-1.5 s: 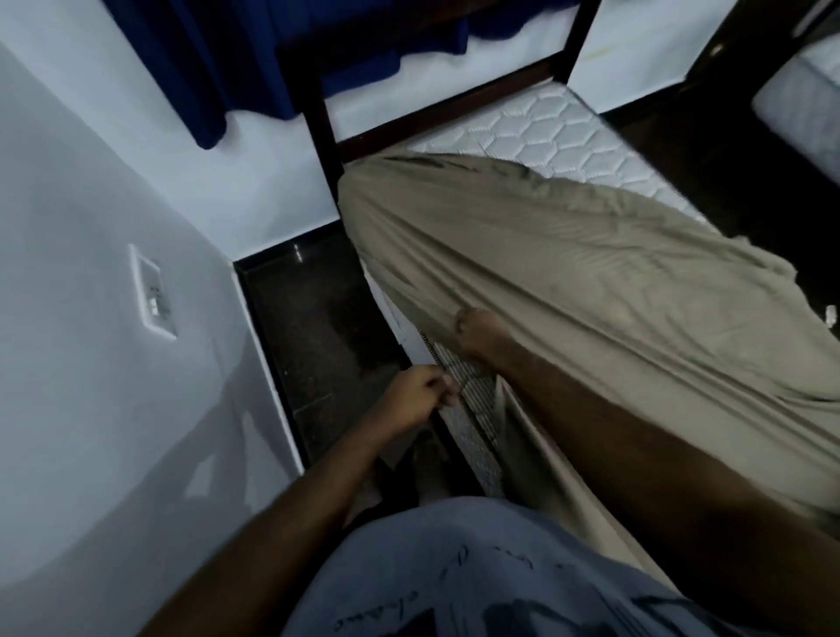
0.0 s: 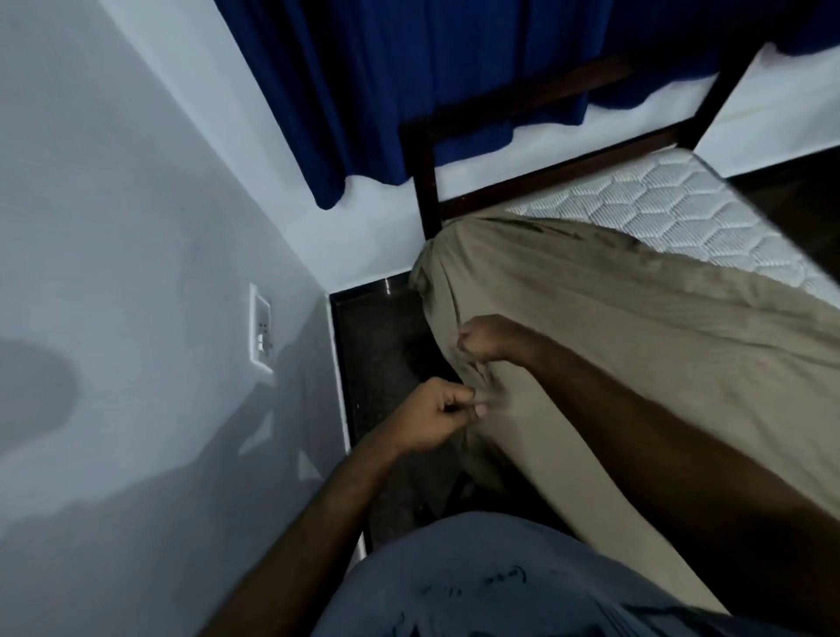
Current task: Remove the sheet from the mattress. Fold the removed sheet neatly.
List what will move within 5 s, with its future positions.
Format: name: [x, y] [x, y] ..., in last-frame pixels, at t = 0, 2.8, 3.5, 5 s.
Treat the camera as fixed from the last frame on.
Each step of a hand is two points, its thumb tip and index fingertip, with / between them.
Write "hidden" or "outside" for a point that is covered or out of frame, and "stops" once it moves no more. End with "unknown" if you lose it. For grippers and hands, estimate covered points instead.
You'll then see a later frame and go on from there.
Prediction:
khaki bed sheet: [630, 335] outside outside [631, 336]
left hand: [481, 408]/[479, 427] [538, 296]/[543, 291] [622, 237]/[604, 225] [541, 154]/[558, 121]
right hand: [462, 340]/[466, 342] [631, 376]/[593, 368] [592, 272]/[577, 259] [610, 144]/[610, 131]

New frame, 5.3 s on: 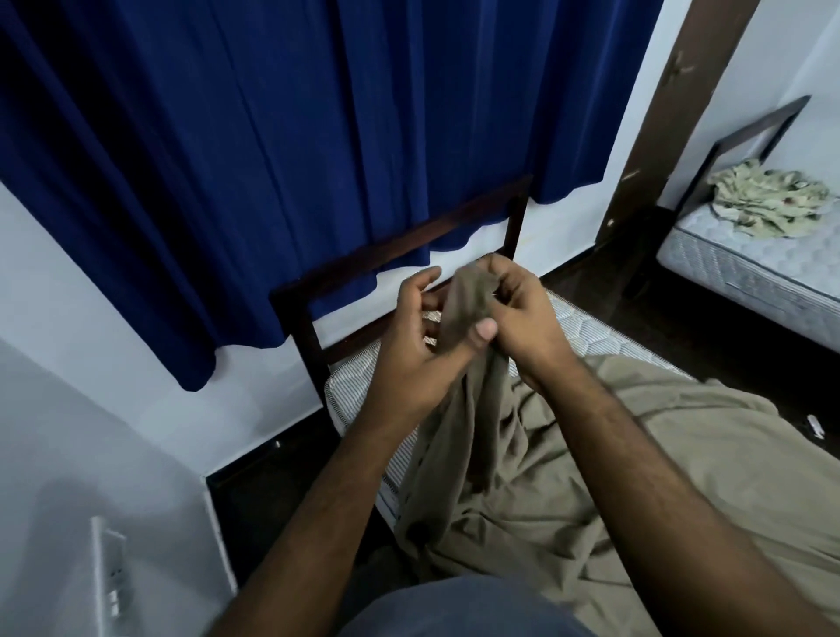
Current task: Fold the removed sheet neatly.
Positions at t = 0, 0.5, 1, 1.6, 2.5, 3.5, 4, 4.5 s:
khaki bed sheet: [551, 499] [544, 511] [469, 494] [476, 489] [571, 522] [568, 518] [575, 516] [586, 515]
left hand: [492, 320]/[447, 271] [403, 275]/[421, 312] [332, 308]/[338, 299] [283, 296]/[308, 337] [400, 276]/[422, 325] [473, 325]/[473, 347] [519, 364]/[499, 347] [452, 280]/[443, 327]
right hand: [466, 292]/[464, 293] [418, 319]/[436, 329] [342, 315]/[354, 338] [401, 358]/[396, 361] [472, 389]/[483, 383] [475, 327]/[486, 337] [474, 324]/[477, 332] [524, 323]/[534, 347]

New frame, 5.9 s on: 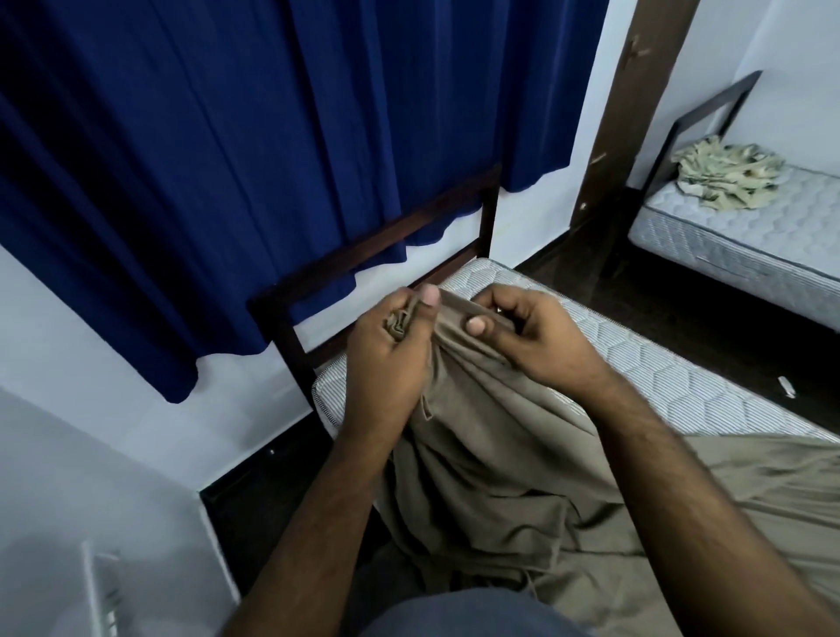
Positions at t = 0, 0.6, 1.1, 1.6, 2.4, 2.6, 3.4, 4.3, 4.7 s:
khaki bed sheet: [545, 493] [532, 487] [521, 497] [520, 487] [515, 487] [516, 489] [514, 475] [598, 400] [599, 404]
left hand: [434, 288]/[433, 329] [446, 311]/[422, 346] [457, 328]/[423, 332] [406, 293]/[412, 318] [430, 297]/[419, 343] [412, 294]/[404, 324] [386, 150]/[427, 186] [531, 66]/[558, 95] [623, 125]/[636, 113]
right hand: [465, 317]/[474, 329] [446, 313]/[452, 323] [447, 309]/[453, 324] [457, 327]/[481, 337] [445, 314]/[453, 329] [458, 325]/[466, 333] [488, 247]/[484, 240] [610, 168]/[605, 168] [625, 135]/[624, 129]

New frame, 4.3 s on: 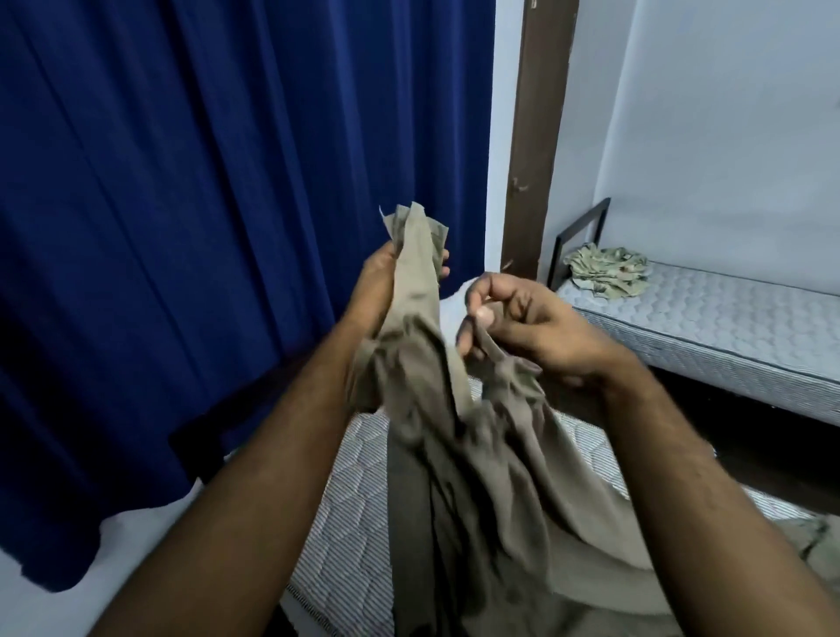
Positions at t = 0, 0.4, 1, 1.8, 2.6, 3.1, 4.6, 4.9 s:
khaki bed sheet: [505, 499] [506, 502] [505, 524] [527, 514] [540, 491] [536, 482] [532, 486] [556, 408]
left hand: [412, 234]/[436, 252] [480, 275]/[487, 267] [439, 263]/[473, 271] [516, 251]/[532, 282] [531, 211]/[520, 242] [506, 255]/[516, 257] [509, 273]/[529, 227] [479, 222]/[483, 193]
right hand: [474, 309]/[469, 309] [482, 283]/[480, 280] [456, 371]/[445, 369] [529, 267]/[534, 264] [517, 257]/[523, 255] [525, 249]/[523, 235] [527, 228]/[531, 231] [573, 46]/[562, 62]

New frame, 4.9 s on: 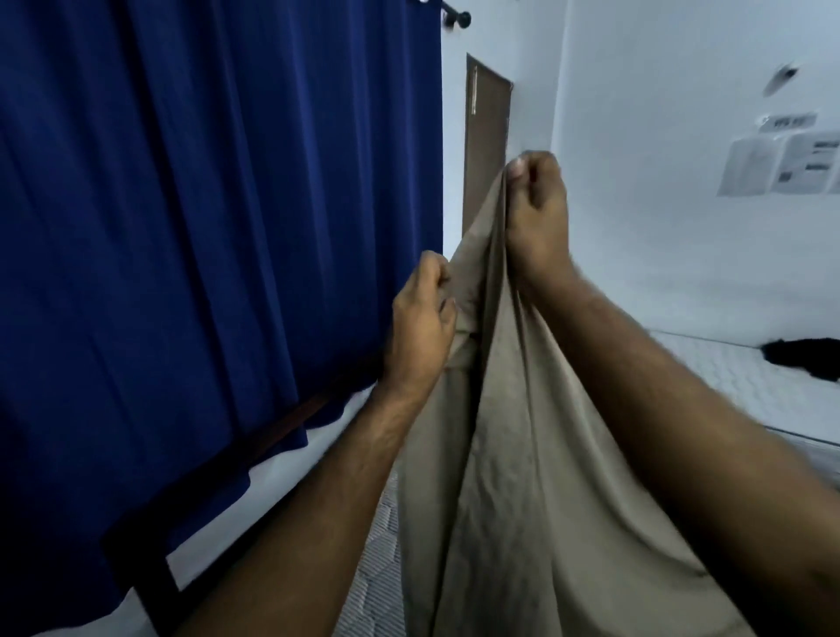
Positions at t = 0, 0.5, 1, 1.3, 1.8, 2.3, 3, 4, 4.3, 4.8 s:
khaki bed sheet: [525, 473] [525, 485] [488, 505] [474, 533] [486, 611] [486, 605] [480, 618] [513, 616] [517, 625] [524, 619]
left hand: [444, 304]/[447, 280] [498, 318]/[472, 356] [379, 368]/[376, 388] [342, 387]/[343, 388] [378, 385]/[382, 378] [357, 453]/[334, 462] [337, 427]/[327, 456] [436, 538]/[424, 494] [449, 542]/[420, 507] [472, 555]/[432, 494]
right hand: [511, 172]/[504, 182] [453, 161]/[458, 171] [518, 207]/[515, 213] [468, 264]/[465, 274] [396, 478]/[400, 423] [486, 347]/[484, 380] [467, 398]/[478, 426] [493, 323]/[484, 328] stops

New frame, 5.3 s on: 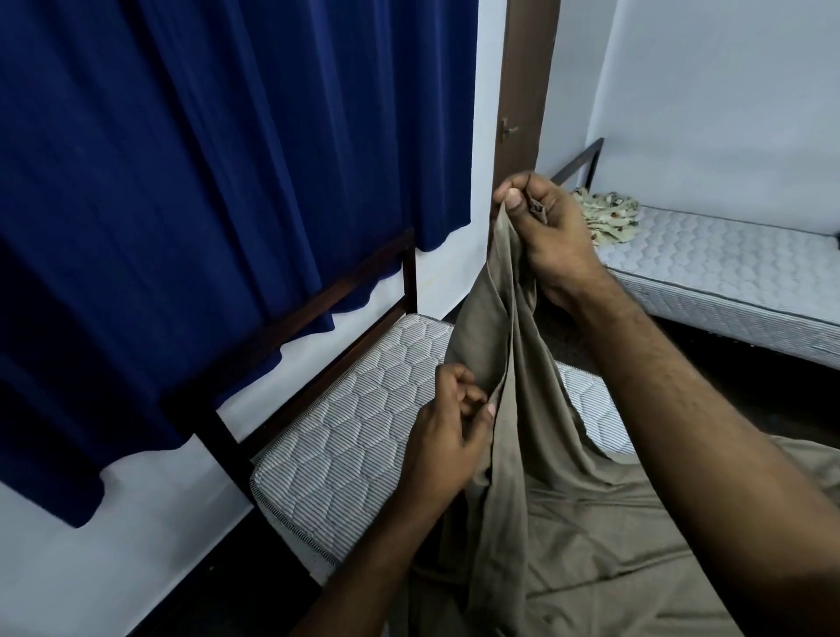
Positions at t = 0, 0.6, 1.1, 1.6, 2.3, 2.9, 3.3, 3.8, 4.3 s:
khaki bed sheet: [545, 486] [543, 498] [554, 500] [531, 502] [527, 496] [529, 492] [532, 493] [528, 480] [506, 474]
left hand: [493, 407]/[474, 378] [482, 294]/[478, 318] [493, 353]/[524, 315] [476, 292]/[469, 293] [466, 294]/[470, 295] [461, 295]/[463, 293] [463, 298]/[461, 289] [489, 286]/[457, 338] [431, 272]/[419, 283]
right hand: [502, 184]/[493, 198] [471, 250]/[466, 247] [505, 255]/[497, 248] [482, 284]/[490, 279] [479, 287]/[487, 278] [472, 275]/[478, 277] [474, 270]/[475, 286] [490, 203]/[485, 222] [480, 206]/[479, 228]

